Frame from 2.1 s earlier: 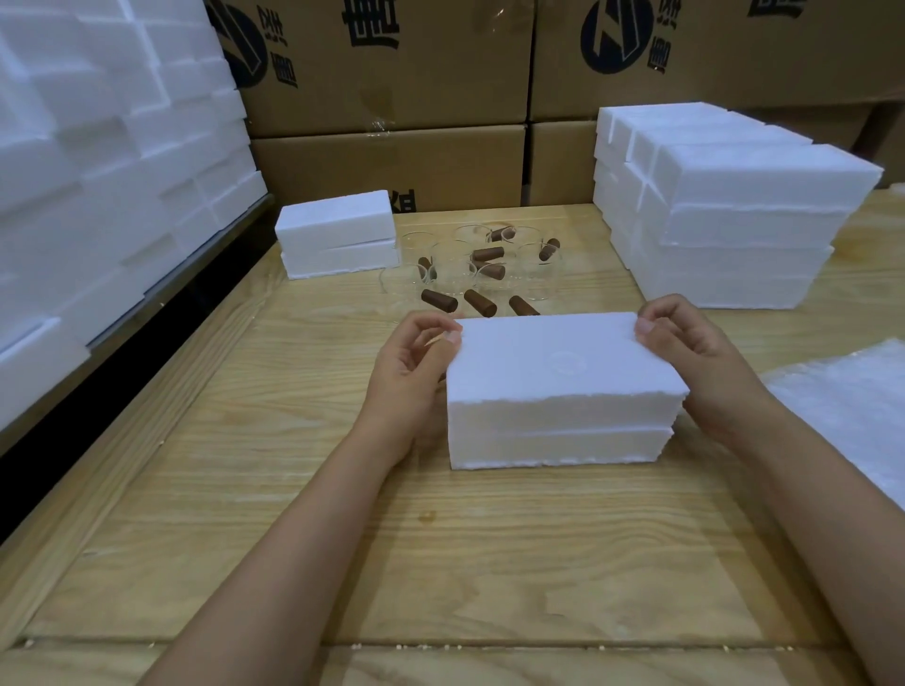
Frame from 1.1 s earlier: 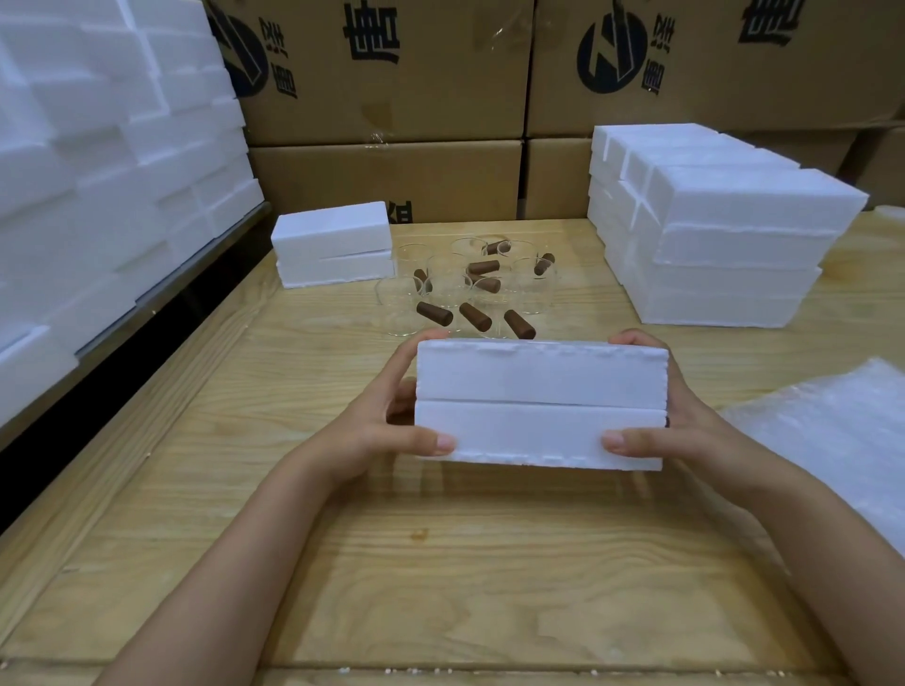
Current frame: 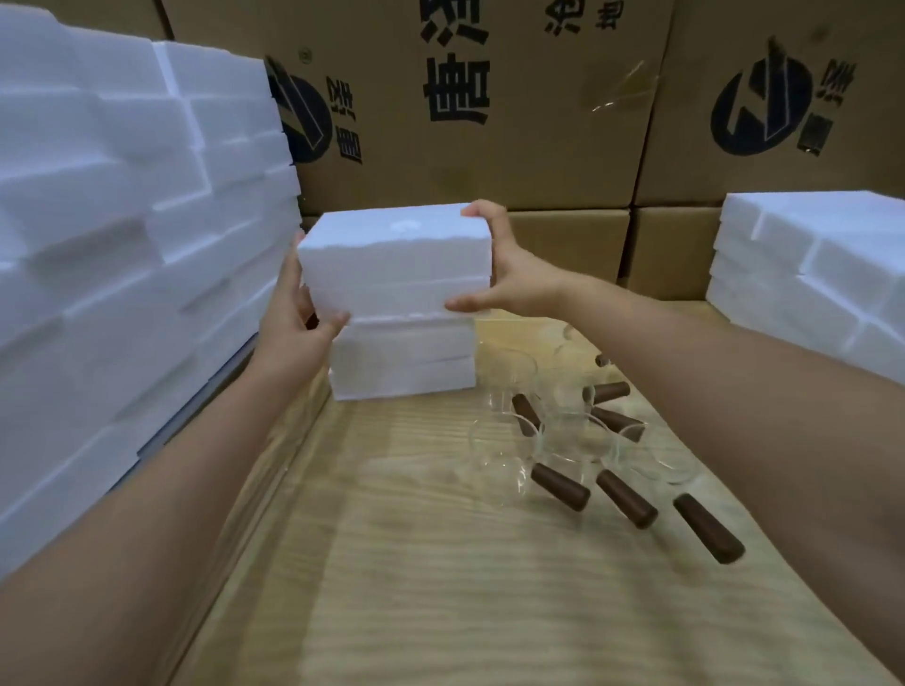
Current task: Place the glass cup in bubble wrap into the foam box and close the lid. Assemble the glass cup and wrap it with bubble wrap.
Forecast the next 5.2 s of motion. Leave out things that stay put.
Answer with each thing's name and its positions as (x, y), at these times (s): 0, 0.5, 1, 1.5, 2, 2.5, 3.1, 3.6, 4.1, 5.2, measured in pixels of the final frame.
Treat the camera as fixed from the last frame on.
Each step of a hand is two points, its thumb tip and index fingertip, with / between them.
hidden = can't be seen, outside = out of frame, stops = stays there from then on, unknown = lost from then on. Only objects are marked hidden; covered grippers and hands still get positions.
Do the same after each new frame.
white foam box: (397, 263) (396, 285) stops
glass cup with wooden handle: (656, 474) (656, 474) (656, 474) (656, 474) (656, 474) (681, 491) (712, 599) (749, 633) (731, 632) (693, 611)
left hand: (349, 316)/(310, 232) (356, 369)/(316, 285) (353, 369)/(270, 303) (500, 491)/(524, 481) (610, 590)/(634, 633) (617, 587)/(650, 610) outside/(713, 576) outside/(774, 603) outside/(756, 593) outside/(692, 562)
right hand: (449, 309)/(461, 217) (443, 326)/(456, 230) (450, 333)/(506, 222) (846, 468)/(843, 496) (849, 539)/(872, 533) (753, 489)/(748, 505) (851, 593)/(835, 626) (823, 585)/(841, 668) outside/(795, 586) outside/(801, 650)

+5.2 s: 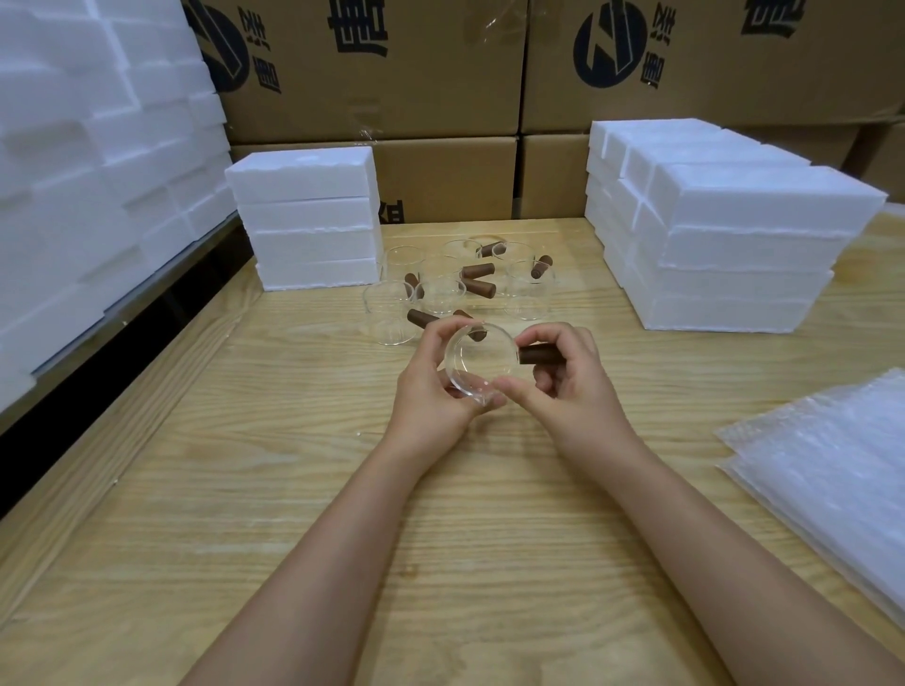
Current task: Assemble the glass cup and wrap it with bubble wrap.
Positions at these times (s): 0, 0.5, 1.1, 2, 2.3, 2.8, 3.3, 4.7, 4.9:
glass cup with wooden handle: (482, 361) (498, 369) (501, 372) (497, 338) (495, 352) (511, 368) (520, 375) (494, 357) (503, 363)
left hand: (506, 402)/(479, 329) (506, 396)/(497, 326) (512, 402)/(502, 332) (531, 403)/(448, 275) (528, 391)/(491, 300) (531, 403)/(517, 328) (514, 403)/(519, 331) (513, 387)/(488, 318) (509, 396)/(499, 322)
right hand: (488, 378)/(512, 346) (460, 399)/(520, 347) (531, 338)/(531, 359) (570, 319)/(557, 326) (565, 324)/(550, 354) (536, 323)/(535, 348) (478, 359)/(526, 346) (482, 388)/(505, 331) (471, 389)/(514, 337)

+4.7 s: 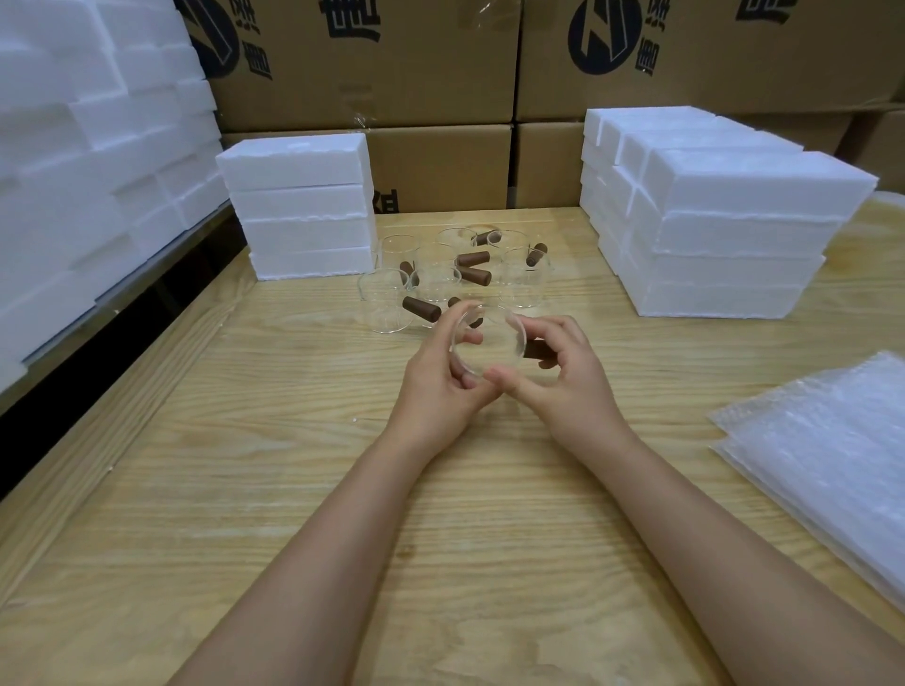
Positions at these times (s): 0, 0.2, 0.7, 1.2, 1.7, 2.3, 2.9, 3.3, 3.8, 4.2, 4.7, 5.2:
glass cup with wooden handle: (489, 342) (499, 347) (512, 353) (513, 356) (508, 349) (487, 339) (509, 318) (495, 319) (501, 314) (508, 315) stops
left hand: (508, 372)/(483, 304) (504, 381)/(495, 306) (508, 387)/(507, 310) (512, 397)/(512, 311) (516, 386)/(507, 307) (525, 373)/(486, 295) (498, 347)/(452, 286) (482, 328)/(495, 325) (476, 331)/(498, 306) (486, 332)/(493, 296) (493, 342)/(489, 299) (510, 345)/(480, 285)
right hand: (478, 372)/(500, 316) (466, 373)/(509, 322) (491, 326)/(525, 332) (535, 316)/(533, 341) (470, 352)/(517, 325) (563, 310)/(550, 311) (598, 307)/(578, 314) (545, 309)/(576, 285) (480, 344)/(527, 336) (527, 327)/(517, 333) (487, 338)/(539, 327) (546, 317)/(508, 321)

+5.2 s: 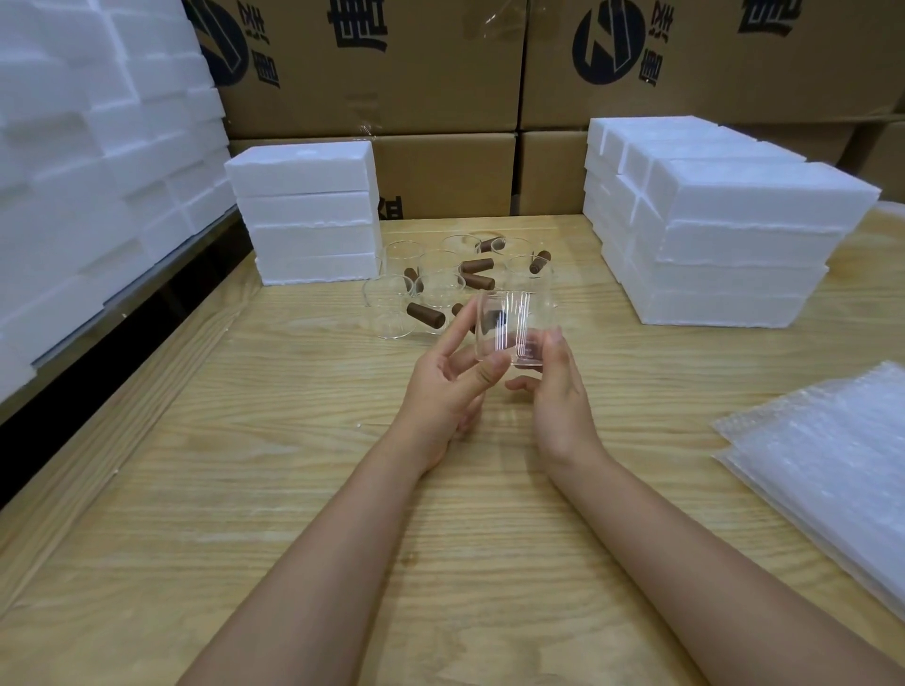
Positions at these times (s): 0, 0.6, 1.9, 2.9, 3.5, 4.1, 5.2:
glass cup with wooden handle: (513, 330) (509, 331) (522, 330) (522, 339) (497, 344) (510, 360) (470, 365)
left hand: (514, 353)/(485, 293) (529, 360)/(483, 289) (519, 348)/(480, 297) (514, 346)/(480, 305) (512, 352)/(477, 324) (540, 381)/(490, 334) (452, 313)/(504, 344)
right hand: (550, 325)/(512, 328) (513, 329)/(539, 319) (547, 316)/(525, 313) (532, 319)/(517, 311) (606, 314)/(555, 315) (583, 313)/(580, 357) (491, 351)/(493, 329)

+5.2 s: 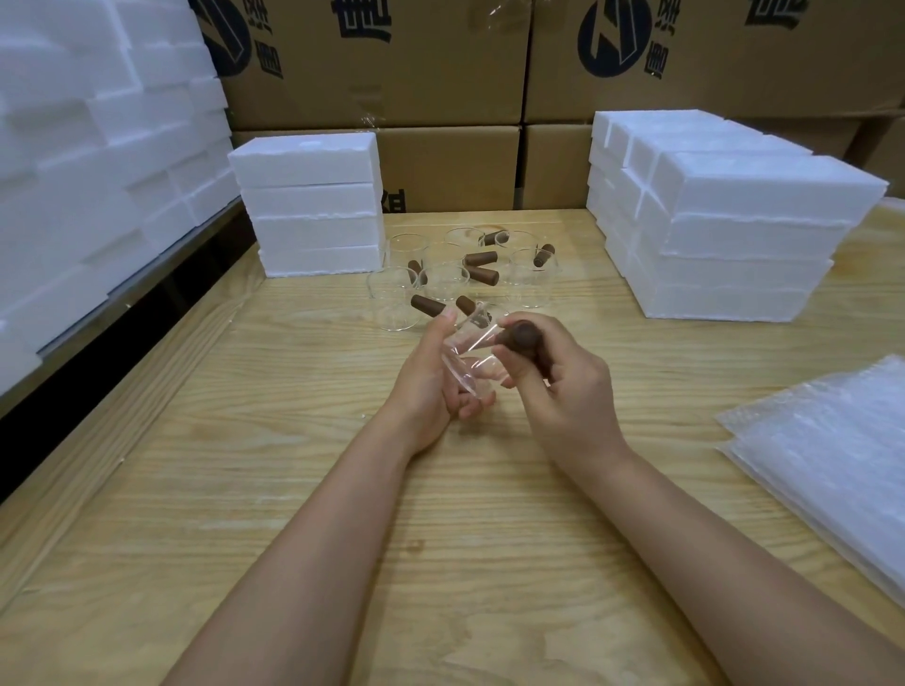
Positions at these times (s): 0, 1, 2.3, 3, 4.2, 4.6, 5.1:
glass cup with wooden handle: (475, 356) (481, 343) (508, 352) (479, 338) (511, 350) (506, 354) (520, 349)
left hand: (457, 305)/(509, 336) (461, 313)/(497, 326) (522, 384)/(501, 317) (464, 300)/(491, 321) (533, 396)/(508, 308) (520, 397)/(502, 319) (535, 400)/(514, 305)
right hand: (497, 341)/(499, 319) (532, 312)/(498, 326) (568, 303)/(564, 341) (509, 336)/(527, 323) (542, 336)/(548, 323) (540, 338)/(559, 314) (551, 335)/(574, 321)

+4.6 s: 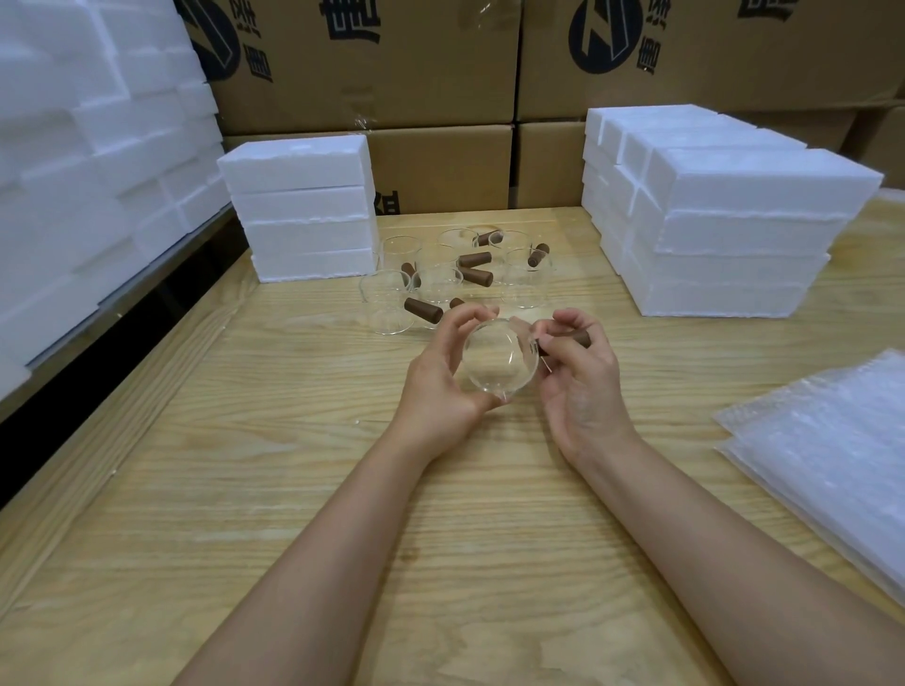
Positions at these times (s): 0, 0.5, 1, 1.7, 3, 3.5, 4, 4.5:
clear bubble wrap bag: hidden hidden hidden hidden hidden hidden (587, 268) (528, 337)
left hand: (515, 399)/(494, 321) (530, 402)/(506, 307) (530, 402)/(497, 323) (512, 386)/(495, 305) (507, 392)/(480, 321) (519, 363)/(483, 319) (475, 324)/(461, 303) (484, 348)/(466, 307)
right hand: (533, 339)/(552, 315) (545, 336)/(568, 322) (542, 319)/(561, 319) (544, 334)/(557, 324) (613, 287)/(617, 288) unknown

